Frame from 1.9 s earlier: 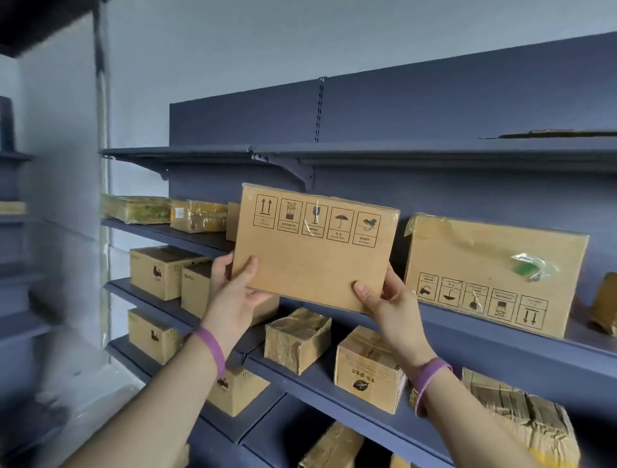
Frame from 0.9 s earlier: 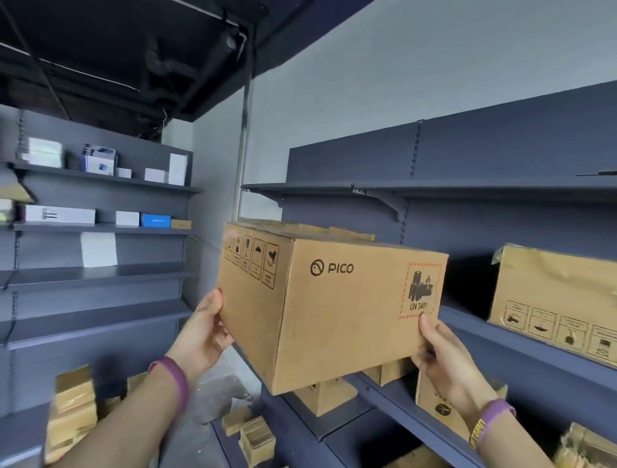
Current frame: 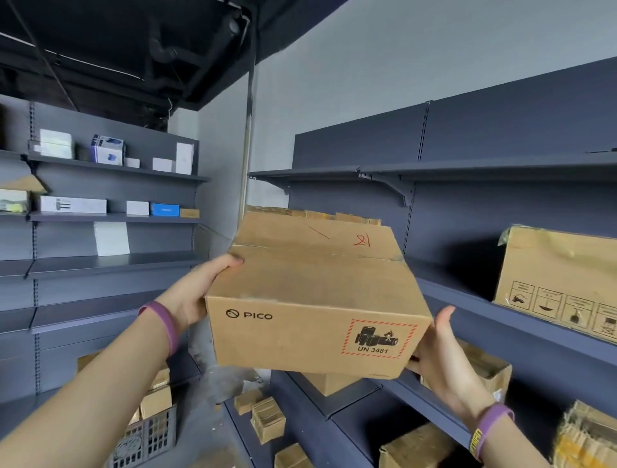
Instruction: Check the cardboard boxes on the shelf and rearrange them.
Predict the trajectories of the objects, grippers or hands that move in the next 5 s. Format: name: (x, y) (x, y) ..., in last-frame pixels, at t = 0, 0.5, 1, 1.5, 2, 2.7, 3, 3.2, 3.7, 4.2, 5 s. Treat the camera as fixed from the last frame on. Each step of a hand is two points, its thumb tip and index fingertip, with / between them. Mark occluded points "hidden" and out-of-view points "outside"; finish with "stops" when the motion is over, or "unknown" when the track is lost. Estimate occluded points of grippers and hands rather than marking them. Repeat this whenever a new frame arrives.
large PICO cardboard box: (318, 294) (323, 299) (315, 323) (310, 312) (317, 307) (309, 315) (315, 311) (319, 300) (320, 313) (319, 284) (348, 277)
left hand: (249, 260)/(252, 269) (238, 318)/(252, 288) (213, 232)/(238, 284) (232, 267)/(241, 279) (235, 324)/(245, 285) (227, 285)/(226, 296) (233, 319)/(246, 284) (227, 343)/(249, 279) (209, 249)/(237, 287) (238, 301)/(242, 296) (280, 336)/(258, 296)
right hand: (449, 299)/(396, 299) (387, 291)/(388, 290) (376, 333)/(393, 315) (409, 297)/(379, 297) (383, 318)/(388, 303) (389, 337)/(389, 326) (414, 300)/(383, 309) (395, 307)/(401, 321) (375, 353)/(394, 313) (377, 342)/(384, 323) (385, 309)/(364, 301)

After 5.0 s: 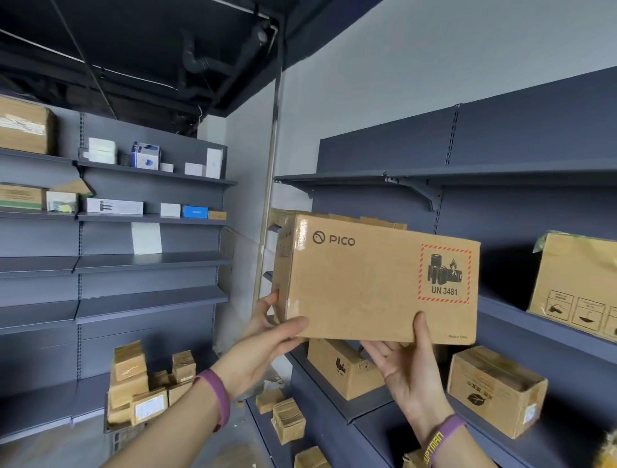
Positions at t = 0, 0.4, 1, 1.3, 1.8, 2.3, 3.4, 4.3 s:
large PICO cardboard box: (376, 280) (364, 285) (329, 282) (337, 275) (349, 271) (309, 259) (344, 287) (334, 277)
left hand: (312, 332)/(288, 295) (269, 278)/(264, 280) (286, 290)/(267, 293) (287, 291)/(273, 293) (266, 271)/(303, 285) (282, 271)/(302, 264) (257, 282)/(279, 279) (298, 311)/(271, 298)
right hand: (413, 313)/(391, 304) (433, 312)/(405, 303) (397, 312)/(390, 296) (392, 309)/(389, 293) (439, 318)/(401, 311) (406, 315)/(414, 299) (432, 327)/(413, 320) (391, 303)/(365, 302)

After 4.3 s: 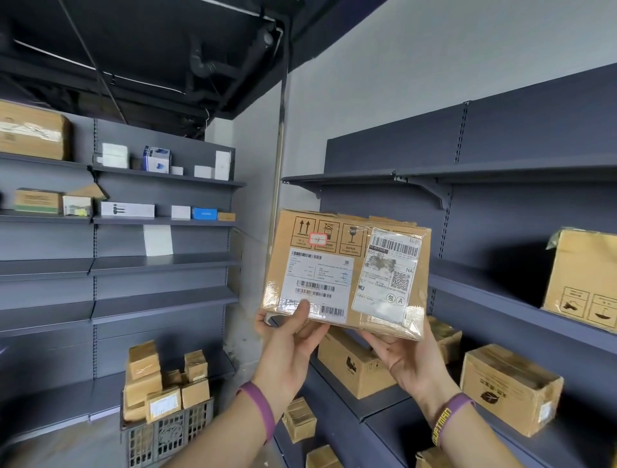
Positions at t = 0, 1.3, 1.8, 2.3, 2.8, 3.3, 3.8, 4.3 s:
large PICO cardboard box: (347, 275) (389, 256) (410, 260) (402, 274) (430, 263) (444, 253) (438, 250) (462, 256)
left hand: (313, 308)/(286, 296) (283, 247)/(304, 245) (319, 256)/(333, 245) (323, 250)/(345, 258) (349, 254)/(367, 259) (366, 237)/(381, 243) (387, 243)/(392, 243) (408, 251)/(410, 253)
right hand: (404, 300)/(378, 299) (432, 297)/(443, 299) (480, 316)/(462, 308) (455, 293)/(442, 292) (440, 307)/(464, 304) (449, 287)/(472, 280) (443, 272)/(470, 271) (450, 272)/(469, 277)

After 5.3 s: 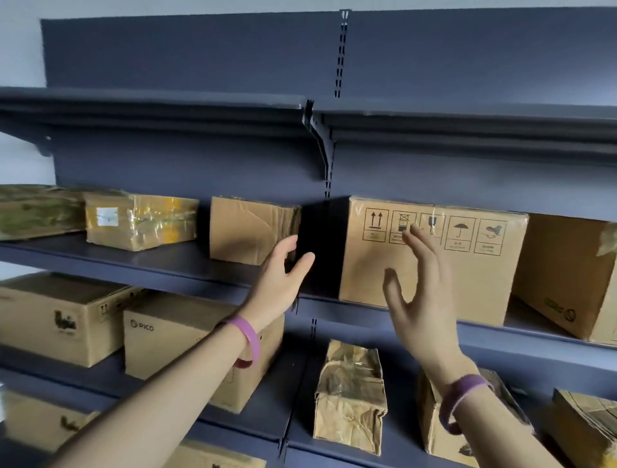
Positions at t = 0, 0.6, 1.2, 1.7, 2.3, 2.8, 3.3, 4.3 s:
small plain creased cardboard box: (253, 232) (253, 232) (261, 234) (247, 216) (236, 219) (241, 221) (248, 214) (236, 220)
left hand: (308, 254)/(297, 235) (198, 221)/(191, 199) (239, 232)/(221, 220) (227, 225)/(215, 210) (225, 227)/(225, 202) (225, 225)/(231, 212) (213, 219)/(216, 212) (236, 229)/(229, 200)
right hand: (393, 269)/(405, 234) (244, 233)/(256, 202) (304, 230)/(302, 238) (284, 217)/(291, 216) (247, 227)/(268, 230) (253, 230)/(276, 216) (258, 226)/(289, 225) (223, 253)/(254, 219)

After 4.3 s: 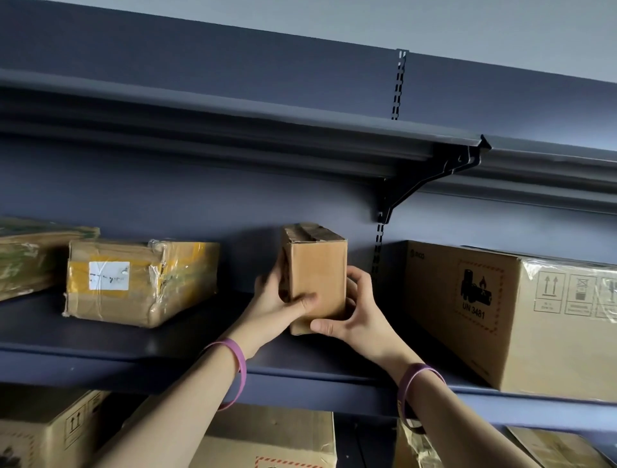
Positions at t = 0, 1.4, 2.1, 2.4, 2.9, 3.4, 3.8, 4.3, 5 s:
small plain creased cardboard box: (315, 277) (330, 281) (328, 269) (322, 278) (313, 280) (321, 280) (319, 278) (314, 271) (318, 279)
left hand: (326, 291)/(294, 248) (303, 294)/(294, 276) (307, 278)/(287, 271) (284, 256)/(275, 275) (279, 275)/(262, 279) (300, 279)/(277, 260) (268, 252)/(267, 274) (267, 270)/(266, 278) (269, 295)/(265, 283)
right hand: (309, 326)/(336, 274) (354, 280)/(385, 266) (373, 264)/(380, 263) (350, 287)/(369, 272) (340, 291)/(364, 262) (343, 293)/(364, 273) (338, 299)/(364, 273) (368, 274)/(360, 278) (372, 269)/(377, 263)

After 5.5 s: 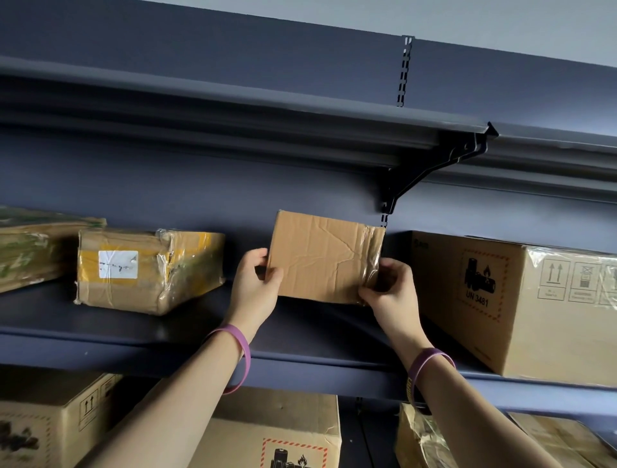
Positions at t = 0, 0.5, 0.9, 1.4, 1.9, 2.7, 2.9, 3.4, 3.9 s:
small plain creased cardboard box: (325, 258) (323, 278) stops
yellow-taped cardboard box with white label: (150, 270) (150, 270) (150, 270) (150, 270) (150, 270) (136, 252) (140, 253) (166, 258) (171, 252)
left hand: (279, 266)/(272, 249) (272, 290)/(266, 275) (275, 264)/(261, 237) (188, 240)/(166, 204) (124, 254)/(71, 209) (146, 249)/(94, 206) (119, 250)/(77, 209) (95, 241)/(92, 214) (66, 228)/(100, 225)
right hand: (359, 291)/(378, 263) (350, 295)/(383, 270) (352, 267)/(372, 239) (230, 253)/(243, 215) (152, 286)/(195, 249) (156, 305)/(163, 248) (180, 265)/(209, 237) (197, 268)/(201, 269) (191, 268)/(220, 266)

